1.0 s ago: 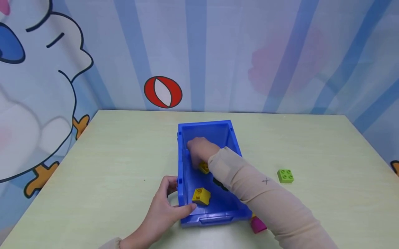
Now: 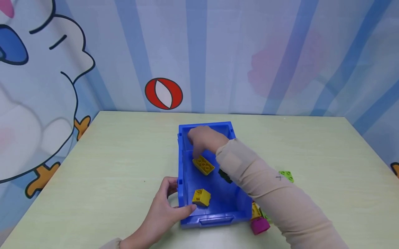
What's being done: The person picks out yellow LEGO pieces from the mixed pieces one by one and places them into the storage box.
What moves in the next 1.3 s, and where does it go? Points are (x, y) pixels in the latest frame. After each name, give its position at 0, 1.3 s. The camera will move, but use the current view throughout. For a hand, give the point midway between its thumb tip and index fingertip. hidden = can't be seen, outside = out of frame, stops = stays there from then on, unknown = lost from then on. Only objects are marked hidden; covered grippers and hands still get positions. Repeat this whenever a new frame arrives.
right hand: (192, 149) (199, 139)

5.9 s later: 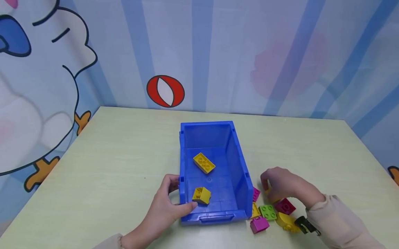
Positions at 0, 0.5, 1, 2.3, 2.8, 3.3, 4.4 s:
square yellow four-stud LEGO brick: (273, 193) (272, 189) (268, 172) (226, 161) (211, 178) hidden (224, 203)
right hand: (261, 190) (262, 187) (258, 170) (223, 160) (209, 178) (206, 186) (211, 193)

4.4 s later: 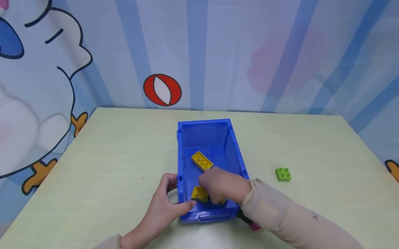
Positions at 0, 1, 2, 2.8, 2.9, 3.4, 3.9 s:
right hand: (209, 191) (209, 190) (206, 190) (215, 178) (217, 176) (241, 167) (256, 173)

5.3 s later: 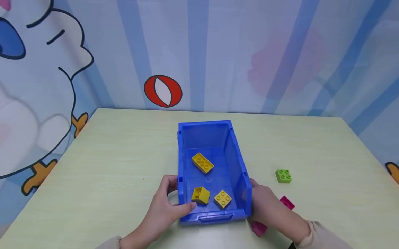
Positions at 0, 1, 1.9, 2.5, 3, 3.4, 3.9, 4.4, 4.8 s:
flat yellow LEGO piece with round center: hidden (255, 197) (258, 170) (248, 150) (239, 146) (221, 146) (206, 152) (195, 161) (198, 166)
right hand: (236, 196) (246, 193) (251, 172) (242, 154) (234, 151) (219, 148) (205, 153) (193, 160) (189, 161)

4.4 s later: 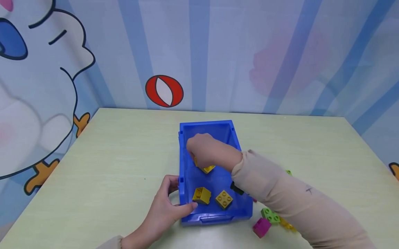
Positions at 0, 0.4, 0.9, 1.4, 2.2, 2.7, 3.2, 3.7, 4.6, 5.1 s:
flat yellow LEGO piece with round center: (196, 161) (199, 166) (202, 172) (203, 174) (204, 175) stops
right hand: (194, 160) (191, 162) (191, 164) (193, 166) stops

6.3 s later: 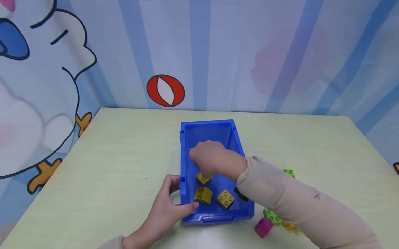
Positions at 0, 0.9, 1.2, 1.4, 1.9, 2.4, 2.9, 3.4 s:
right hand: (201, 170) (229, 162) (238, 162) (241, 164) (250, 168) (262, 178) (271, 196) (277, 213)

